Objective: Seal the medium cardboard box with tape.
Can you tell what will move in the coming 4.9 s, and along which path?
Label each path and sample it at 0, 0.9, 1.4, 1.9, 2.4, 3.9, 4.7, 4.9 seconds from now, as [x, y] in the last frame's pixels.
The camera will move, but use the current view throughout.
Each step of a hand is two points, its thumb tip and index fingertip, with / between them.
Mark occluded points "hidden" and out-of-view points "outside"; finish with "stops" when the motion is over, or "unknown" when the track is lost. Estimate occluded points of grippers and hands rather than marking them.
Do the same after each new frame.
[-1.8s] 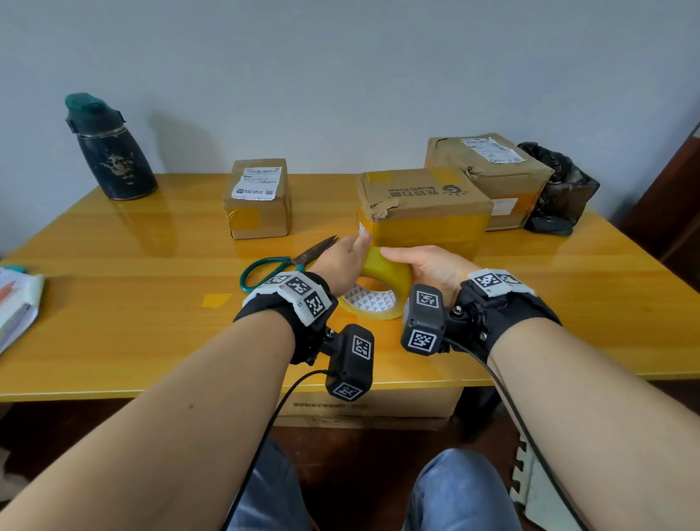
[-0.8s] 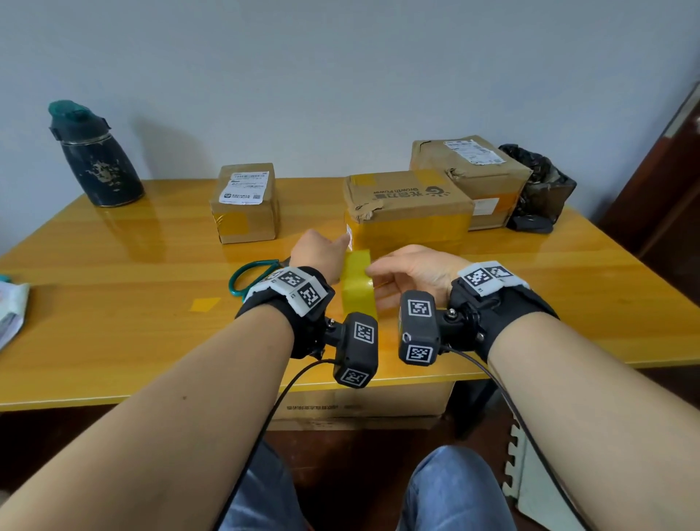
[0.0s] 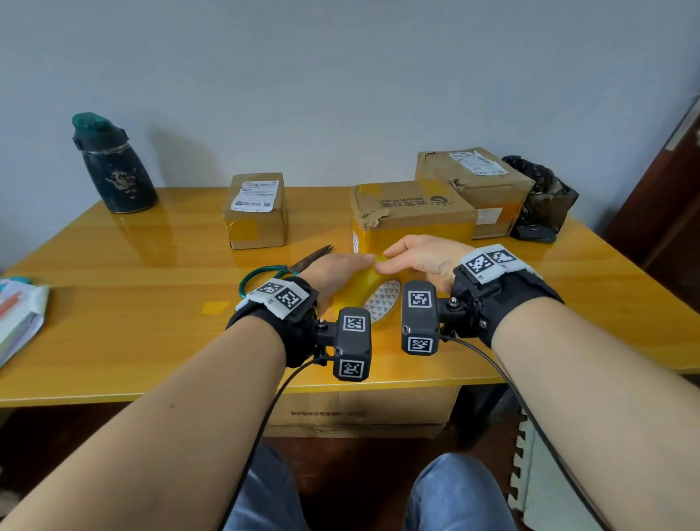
roll of yellowish packing tape: [370, 292] [377, 293] [379, 295] [382, 298] [377, 297] [373, 286] [381, 301] [373, 298]
left hand: [376, 255]/[373, 265] [369, 248]/[374, 267] [371, 252]/[381, 264] [377, 272]/[373, 287] [375, 273]/[370, 288] [367, 272]/[359, 285] [395, 292]/[386, 266] [398, 289]/[372, 268]
right hand: [370, 269]/[378, 258] [375, 275]/[369, 282] [382, 258]/[375, 273] [377, 253]/[385, 266] [379, 250]/[393, 268] [359, 254]/[366, 287] [355, 255]/[368, 274] [350, 252]/[369, 277]

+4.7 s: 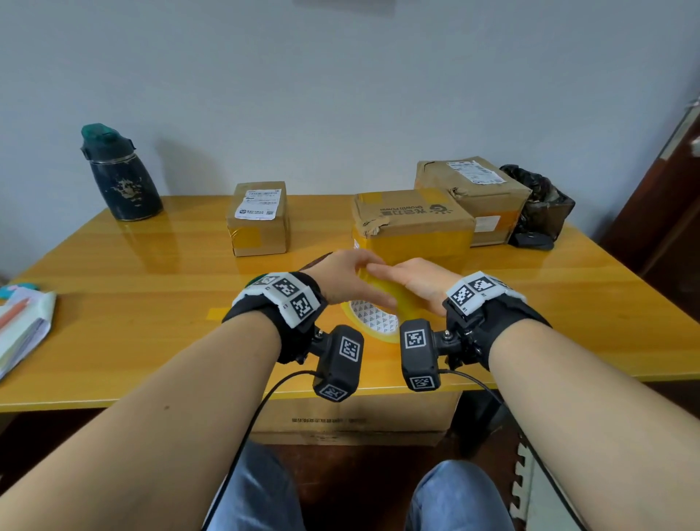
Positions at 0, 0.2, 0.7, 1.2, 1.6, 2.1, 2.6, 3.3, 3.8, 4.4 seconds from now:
roll of yellowish packing tape: [382, 308] [374, 305] [366, 297] stops
left hand: [395, 299]/[386, 273] [398, 295]/[373, 275] [391, 291]/[369, 268] [387, 287]/[364, 273] [391, 287]/[366, 273] [395, 287]/[370, 272] stops
right hand: [356, 262]/[369, 281] [352, 260]/[370, 284] [369, 264]/[361, 277] [373, 263]/[362, 278] [362, 262]/[357, 273] [373, 263]/[363, 281] [376, 273]/[374, 277] [375, 271]/[376, 273] [380, 272]/[383, 270] [378, 271]/[376, 276]

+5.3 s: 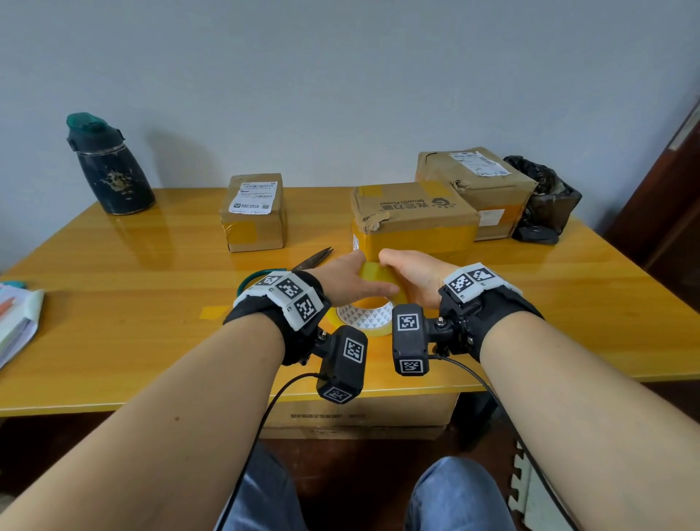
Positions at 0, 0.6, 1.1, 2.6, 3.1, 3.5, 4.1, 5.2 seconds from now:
left hand: [396, 288]/[372, 277] [398, 288]/[372, 270] [397, 289]/[371, 275] [398, 289]/[369, 272] [397, 289]/[368, 272] [400, 291]/[373, 274] [401, 294]/[374, 272] [395, 295]/[367, 257]
right hand: [379, 268]/[380, 269] [369, 262]/[361, 275] [377, 268]/[376, 273] [377, 273]/[378, 276] [370, 270]/[370, 281] [378, 272]/[382, 277] [378, 267]/[360, 277] [377, 261]/[380, 259]

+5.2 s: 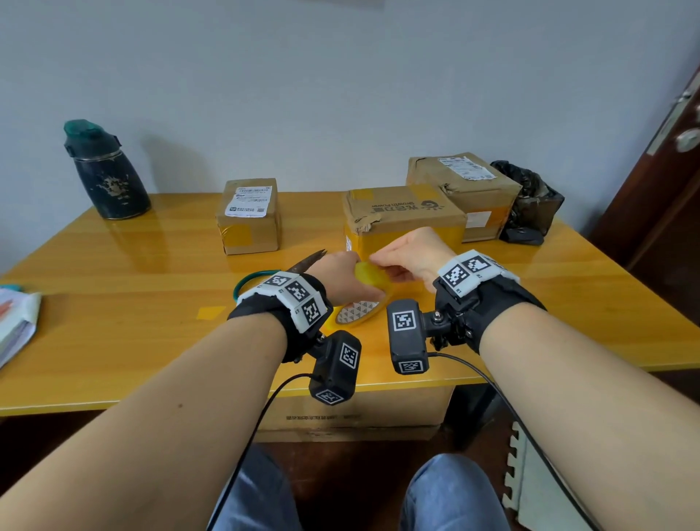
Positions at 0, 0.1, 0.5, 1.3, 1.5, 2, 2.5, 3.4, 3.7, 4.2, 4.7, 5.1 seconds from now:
left hand: [386, 293]/[359, 258] [389, 294]/[363, 264] [390, 296]/[365, 266] [393, 295]/[366, 267] [391, 296]/[365, 269] [390, 295]/[362, 269] [390, 295]/[362, 264] [387, 294]/[360, 262] [388, 295]/[362, 266] [382, 291]/[357, 269] [384, 288]/[383, 258] [382, 285]/[381, 258]
right hand: [369, 260]/[372, 259] [370, 262]/[377, 262] [369, 265]/[380, 272] [369, 260]/[379, 272] [370, 266]/[383, 271] [381, 268]/[386, 274] [373, 252]/[381, 269] [373, 265]/[385, 274] [377, 267]/[385, 271] [379, 268]/[391, 270] [385, 266]/[394, 269] [368, 256]/[373, 273]

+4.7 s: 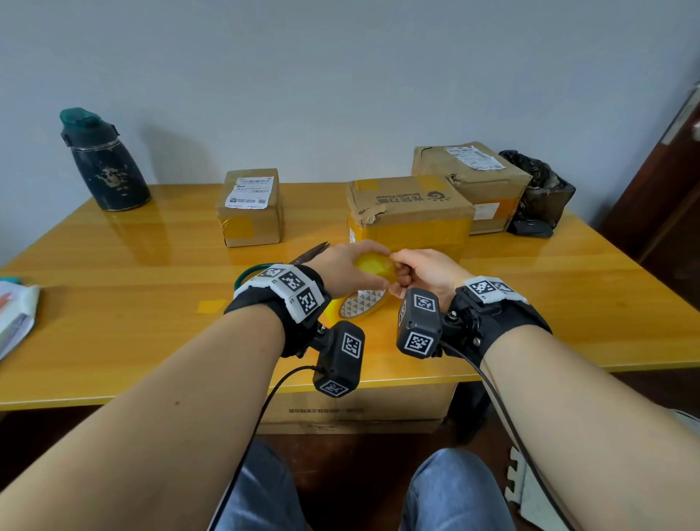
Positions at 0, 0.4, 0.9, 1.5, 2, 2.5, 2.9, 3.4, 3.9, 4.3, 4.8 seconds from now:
left hand: [389, 283]/[388, 251] [387, 279]/[385, 252] [385, 280]/[385, 249] [386, 286]/[391, 251] [371, 284]/[360, 262] [397, 288]/[377, 237] [387, 282]/[372, 259] [377, 277]/[365, 258] [379, 277]/[370, 251] [374, 278]/[367, 246] [365, 275]/[358, 249]
right hand: [389, 260]/[400, 262] [372, 249]/[378, 267] [377, 261]/[384, 266] [386, 265]/[394, 268] [378, 261]/[379, 259] [380, 263]/[378, 262] [388, 261]/[381, 265] [390, 256]/[384, 254] [388, 247]/[386, 255] [392, 240]/[398, 250] [405, 229]/[415, 239]

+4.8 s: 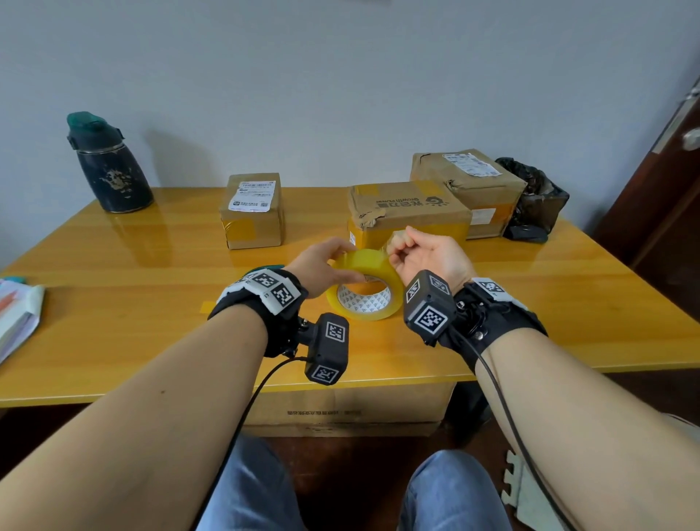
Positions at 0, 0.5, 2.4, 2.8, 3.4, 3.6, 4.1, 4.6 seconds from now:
roll of yellowish packing tape: [365, 285] [372, 283] [413, 288] [413, 288] [370, 279] [341, 273] [307, 254] [233, 217]
left hand: [365, 277]/[358, 252] [380, 280]/[368, 242] unknown
right hand: [405, 232]/[415, 242] [403, 221]/[413, 230] [411, 217]/[408, 232] [424, 272]/[413, 252] [365, 294]/[367, 288] [349, 293]/[348, 291] [310, 279]/[313, 266] [287, 270]/[278, 268]

